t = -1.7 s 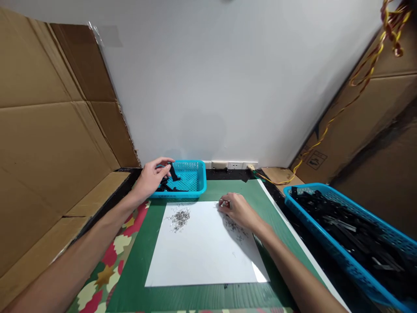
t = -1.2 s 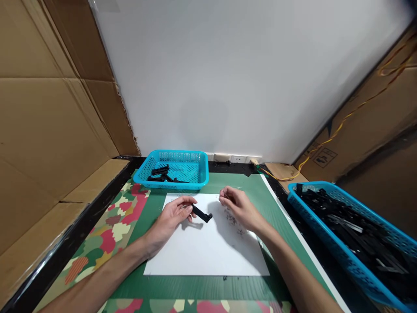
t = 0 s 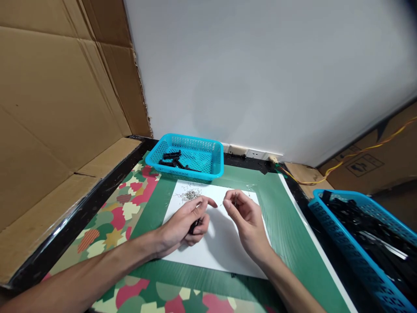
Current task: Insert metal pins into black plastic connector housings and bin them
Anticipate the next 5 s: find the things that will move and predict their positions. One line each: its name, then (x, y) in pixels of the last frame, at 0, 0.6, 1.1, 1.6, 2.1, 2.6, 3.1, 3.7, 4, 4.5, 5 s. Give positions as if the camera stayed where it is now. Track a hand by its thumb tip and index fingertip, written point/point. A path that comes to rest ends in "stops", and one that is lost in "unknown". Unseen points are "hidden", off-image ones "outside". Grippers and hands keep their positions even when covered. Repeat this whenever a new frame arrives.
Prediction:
black plastic connector housing: (194, 226) (206, 215) (209, 215) (214, 235) (220, 245) (211, 215) (202, 220) (211, 226) (215, 227) (217, 230) (223, 228)
left hand: (209, 199)/(216, 208) (209, 203)/(224, 220) (217, 228)/(226, 220) (212, 208)/(212, 224) (218, 246)/(229, 247) (213, 210)/(221, 201) (212, 211)/(213, 212) (213, 210)/(214, 207) (213, 211)/(214, 208) (214, 213)/(214, 212) (215, 218)/(211, 213)
right hand: (224, 200)/(226, 207) (223, 207)/(223, 214) (225, 204)/(224, 211) (217, 207)/(221, 214) (236, 191)/(239, 197) (239, 191)/(241, 197) (220, 205)/(222, 211) (215, 209)/(215, 214) (215, 208)/(216, 213) (215, 212)/(216, 217) (222, 213)/(214, 217)

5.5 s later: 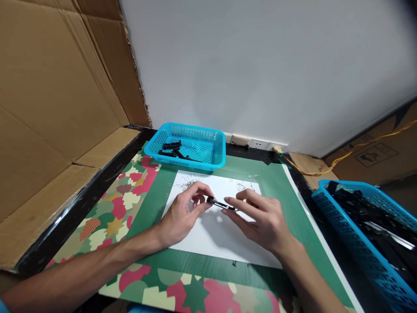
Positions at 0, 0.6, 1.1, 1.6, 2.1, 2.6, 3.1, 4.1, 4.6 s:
black plastic connector housing: (220, 204) (215, 203) (214, 205) (212, 207) (210, 208) (211, 206) (188, 165) (194, 178) (203, 199)
thin metal pin tool: hidden hidden (232, 189) (223, 194) (222, 197) (223, 194) (212, 179) (215, 180) (217, 199)
left hand: (212, 201)/(213, 197) (211, 206)/(214, 203) (208, 210)/(210, 210) (207, 211)/(208, 212) (207, 211)/(209, 213) (207, 210)/(207, 214) (183, 168)/(181, 167) (190, 171)/(193, 172) (200, 180)/(207, 186)
right hand: (227, 211)/(222, 203) (227, 205)/(220, 203) (227, 194)/(223, 201) (217, 198)/(216, 205) (216, 200)/(214, 211) (218, 198)/(215, 207) (213, 180)/(209, 183) (211, 184)/(215, 188) (213, 201)/(216, 201)

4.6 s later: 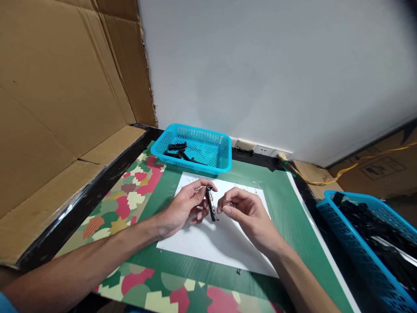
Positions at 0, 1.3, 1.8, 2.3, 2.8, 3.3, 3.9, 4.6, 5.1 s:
black plastic connector housing: (210, 203) (207, 206) (207, 203) (210, 195) (217, 197) (216, 201) (218, 195) (217, 194) (211, 187)
thin metal pin tool: (226, 204) (220, 223) (223, 221) (236, 222) (244, 216) (240, 202) (235, 187) stops
left hand: (209, 184)/(215, 190) (207, 188)/(216, 191) (205, 186)/(215, 190) (204, 184)/(212, 183) (213, 207)/(217, 193) (210, 207)/(218, 203) (210, 201)/(215, 196) (209, 200)/(215, 196) (206, 193)/(207, 187)
right hand: (222, 206)/(224, 206) (216, 220)/(211, 226) (214, 224)/(213, 214) (218, 210)/(221, 204) (231, 200)/(229, 194) (245, 188)/(240, 178) (231, 188)/(224, 198) (230, 191)/(227, 198) (231, 194)/(232, 202)

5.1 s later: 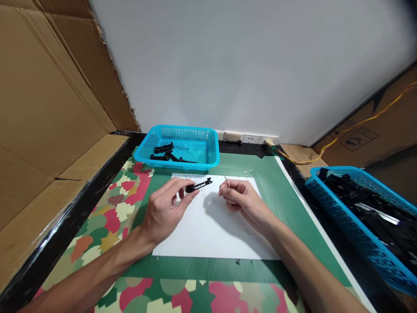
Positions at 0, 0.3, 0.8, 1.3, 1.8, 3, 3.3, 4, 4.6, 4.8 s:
black plastic connector housing: (199, 185) (192, 182) (199, 195) (207, 208) (206, 208) (206, 207) stops
thin metal pin tool: (226, 181) (220, 195) (221, 195) (219, 197) (215, 197) (216, 197) (218, 193) (225, 182) stops
left hand: (195, 191)/(195, 186) (192, 186)/(189, 182) (201, 200)/(203, 196) (207, 214)/(208, 210) (208, 214)/(207, 210) (207, 214)/(206, 208) (207, 213)/(206, 208) (206, 213)/(207, 209) (205, 212)/(204, 208) (205, 211)/(204, 208)
right hand: (220, 188)/(223, 196) (220, 196)/(218, 196) (215, 199)/(216, 202) (215, 198)/(214, 201) (213, 195)/(214, 200) (215, 196)/(213, 202) (222, 183)/(214, 186) (217, 184)/(215, 193) stops

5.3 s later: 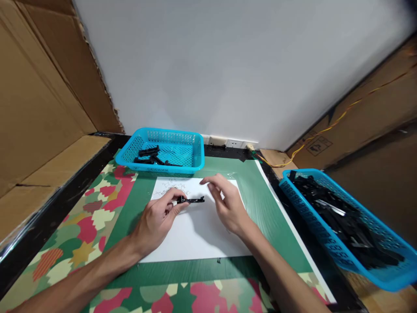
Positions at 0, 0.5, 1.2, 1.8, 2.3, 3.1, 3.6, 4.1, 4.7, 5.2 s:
black plastic connector housing: (190, 200) (250, 176) hidden hidden hidden hidden hidden hidden hidden hidden
black plastic connector housing: hidden hidden hidden (150, 153) (169, 164) (185, 196) (195, 216) (197, 215) (193, 194) (195, 204)
thin metal pin tool: hidden hidden hidden (206, 189) (191, 189) (206, 182) (199, 193) (196, 193) (210, 185) (203, 189)
left hand: (185, 202)/(185, 199) (182, 195)/(188, 190) (154, 152)/(150, 155) (152, 151)/(145, 152) (176, 166)/(170, 165) unknown
right hand: (208, 184)/(200, 185) (255, 178)/(253, 185) (298, 167)/(295, 166) (207, 192)/(202, 192) (194, 195)/(192, 198) (205, 185)/(205, 192) (195, 194)/(197, 200) (193, 195)/(194, 200) (210, 181)/(210, 185) (205, 189)/(206, 194)

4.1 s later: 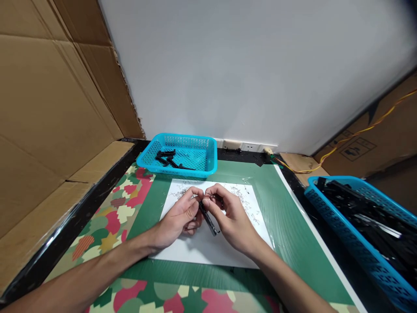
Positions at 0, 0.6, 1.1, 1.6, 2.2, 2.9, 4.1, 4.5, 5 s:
black plastic connector housing: (208, 218) (204, 197) (207, 207) stops
thin metal pin tool: (207, 196) (222, 188) (216, 193) (212, 195) (212, 194) (210, 195) (212, 198) stops
left hand: (200, 201)/(201, 201) (198, 199)/(199, 194) (207, 216)/(205, 213) (206, 216)/(204, 214) (206, 216)/(204, 215) (206, 217)/(204, 215) (206, 217)/(209, 210) stops
right hand: (204, 197)/(206, 202) (222, 185)/(222, 188) (218, 193)/(218, 198) (214, 195)/(214, 199) (213, 194)/(213, 197) (213, 195)/(212, 200) (217, 197)/(212, 201) stops

